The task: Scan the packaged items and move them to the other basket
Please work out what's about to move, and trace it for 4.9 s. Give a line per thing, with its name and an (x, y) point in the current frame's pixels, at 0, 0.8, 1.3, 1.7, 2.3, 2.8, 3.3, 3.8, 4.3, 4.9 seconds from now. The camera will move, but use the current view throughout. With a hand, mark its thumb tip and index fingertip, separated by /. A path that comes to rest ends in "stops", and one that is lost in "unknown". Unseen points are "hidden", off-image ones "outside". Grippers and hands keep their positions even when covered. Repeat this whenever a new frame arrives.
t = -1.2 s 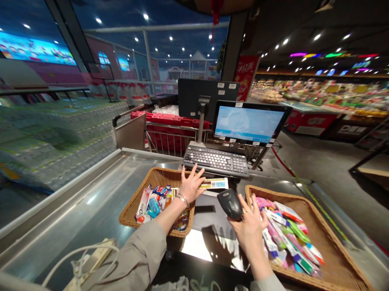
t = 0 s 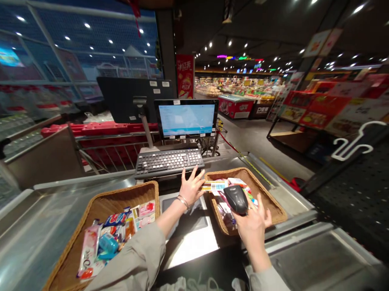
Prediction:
black barcode scanner: (236, 199) (259, 208) (269, 213) (269, 213) (238, 195) (209, 190) (187, 195) (182, 198) stops
flat white and yellow toothbrush pack: (214, 186) (232, 195) (240, 197) (246, 212) stops
left hand: (206, 190)/(207, 182) (223, 195)/(229, 186) (231, 194)/(237, 187) (233, 194)/(233, 179) (211, 194)/(205, 174) (179, 205)/(169, 185) (142, 218)/(132, 204) (105, 247)/(112, 221) (104, 244)/(107, 229) (105, 248)/(108, 239)
right hand: (232, 204)/(238, 199) (257, 213)/(260, 210) (265, 218)/(268, 215) (265, 217)/(268, 216) (234, 200)/(240, 197) (205, 197)/(211, 196) (185, 202)/(190, 195) (179, 205)/(184, 200) (179, 206)/(186, 202) (179, 209)/(184, 204)

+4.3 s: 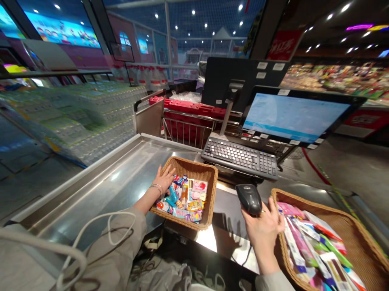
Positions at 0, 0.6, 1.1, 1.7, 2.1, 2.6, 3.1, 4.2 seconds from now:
black barcode scanner: (249, 199) (247, 200) (251, 201) (253, 201) (250, 202) (247, 204) (248, 204) (248, 207)
small blue candy box: (171, 196) (170, 196) (176, 193) (210, 178) (225, 179) (230, 179) (232, 178) (235, 179)
left hand: (169, 191)/(173, 182) (169, 193)/(172, 189) (172, 191)/(174, 189) (203, 178)/(203, 178) (216, 177)/(217, 177) (220, 179)/(223, 179) (222, 178)/(225, 179) (225, 179)/(228, 179)
right hand: (245, 205)/(249, 204) (243, 207)/(248, 205) (248, 207)/(252, 205) (250, 208)/(253, 204) (250, 211)/(251, 206) (249, 213)/(249, 208) (250, 214)/(250, 205) (252, 218)/(250, 208)

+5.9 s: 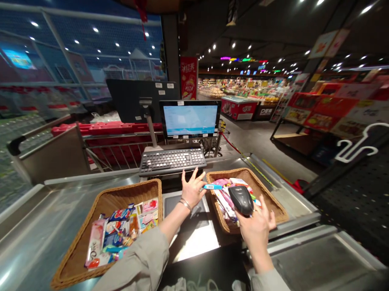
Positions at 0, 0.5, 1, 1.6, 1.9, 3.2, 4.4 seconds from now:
black barcode scanner: (241, 200) (259, 206) (269, 213) (260, 208) hidden (187, 193) (188, 194)
small blue candy box: (213, 187) (223, 193) (229, 206) (228, 220) stops
left hand: (207, 187)/(207, 186) (218, 193)/(219, 190) (225, 204)/(226, 199) (220, 197)/(221, 186) (206, 194)/(205, 184) (139, 211)/(140, 203) (141, 230)/(135, 223)
right hand: (236, 205)/(242, 203) (253, 211)/(258, 215) (262, 219)/(266, 222) (254, 213)/(258, 216) unknown

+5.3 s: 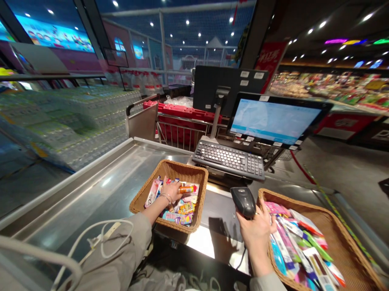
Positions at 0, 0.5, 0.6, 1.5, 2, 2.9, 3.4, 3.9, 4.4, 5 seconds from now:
black barcode scanner: (243, 201) (242, 201) (242, 201) (234, 202) (231, 203) (236, 207) (256, 212) (277, 222) (309, 242) (347, 272)
orange candy tube: (186, 189) (193, 180) (194, 180) (207, 180) (209, 182) (216, 183) (232, 185) (250, 190) (273, 201) (294, 219)
left hand: (183, 193)/(181, 189) (190, 184)/(189, 177) (191, 184)/(190, 176) (205, 186)/(201, 179) (207, 189)/(204, 181) (213, 188)/(210, 181) (227, 190)/(224, 182) (243, 196)/(240, 187) (263, 206)/(258, 196) (281, 223)/(278, 211)
right hand: (240, 207)/(243, 206) (239, 207)/(243, 205) (239, 207)/(242, 204) (235, 210)/(236, 203) (233, 211)/(234, 203) (238, 216)/(237, 207) (255, 219)/(257, 215) (273, 226)/(279, 221) (302, 244)/(314, 240) (336, 273)/(345, 275)

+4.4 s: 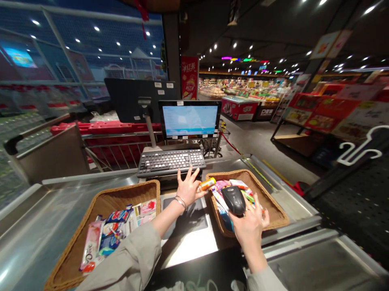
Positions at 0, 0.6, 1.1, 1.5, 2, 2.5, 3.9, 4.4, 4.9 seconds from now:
black barcode scanner: (234, 200) (254, 207) (268, 212) (264, 209) (234, 196) (207, 192) (184, 201) stops
orange candy tube: (207, 184) (223, 190) (236, 197) (252, 224) stops
left hand: (206, 191)/(201, 185) (221, 197)/(218, 188) (231, 202)/(231, 190) (227, 194)/(229, 183) (204, 193)/(203, 180) (171, 198)/(169, 189) (143, 229)/(145, 221) (141, 231)/(144, 223) (143, 229)/(145, 222)
right hand: (230, 205)/(237, 197) (249, 211)/(255, 209) (260, 216)/(266, 215) (256, 212)/(262, 213) (229, 201)/(236, 196) (202, 198)/(207, 196) (181, 208)/(186, 204) stops

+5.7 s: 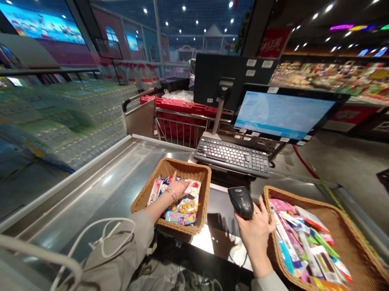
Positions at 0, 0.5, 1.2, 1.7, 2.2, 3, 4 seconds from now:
black barcode scanner: (241, 201) (244, 201) (238, 200) (236, 202) (236, 203) (247, 206) (297, 233)
small white and yellow packet: (190, 189) (198, 179) (210, 176) (214, 177) (215, 178) (226, 178) (267, 193)
left hand: (188, 192)/(189, 186) (193, 182)/(197, 175) (204, 180)/(207, 172) (208, 180)/(211, 172) (209, 181)/(212, 173) (219, 182)/(222, 173) (258, 196)/(261, 187)
right hand: (238, 208)/(242, 205) (242, 208)/(245, 201) (239, 208)/(240, 200) (239, 210)/(238, 201) (239, 211)/(237, 201) (250, 216)/(249, 208) (293, 236)/(301, 232)

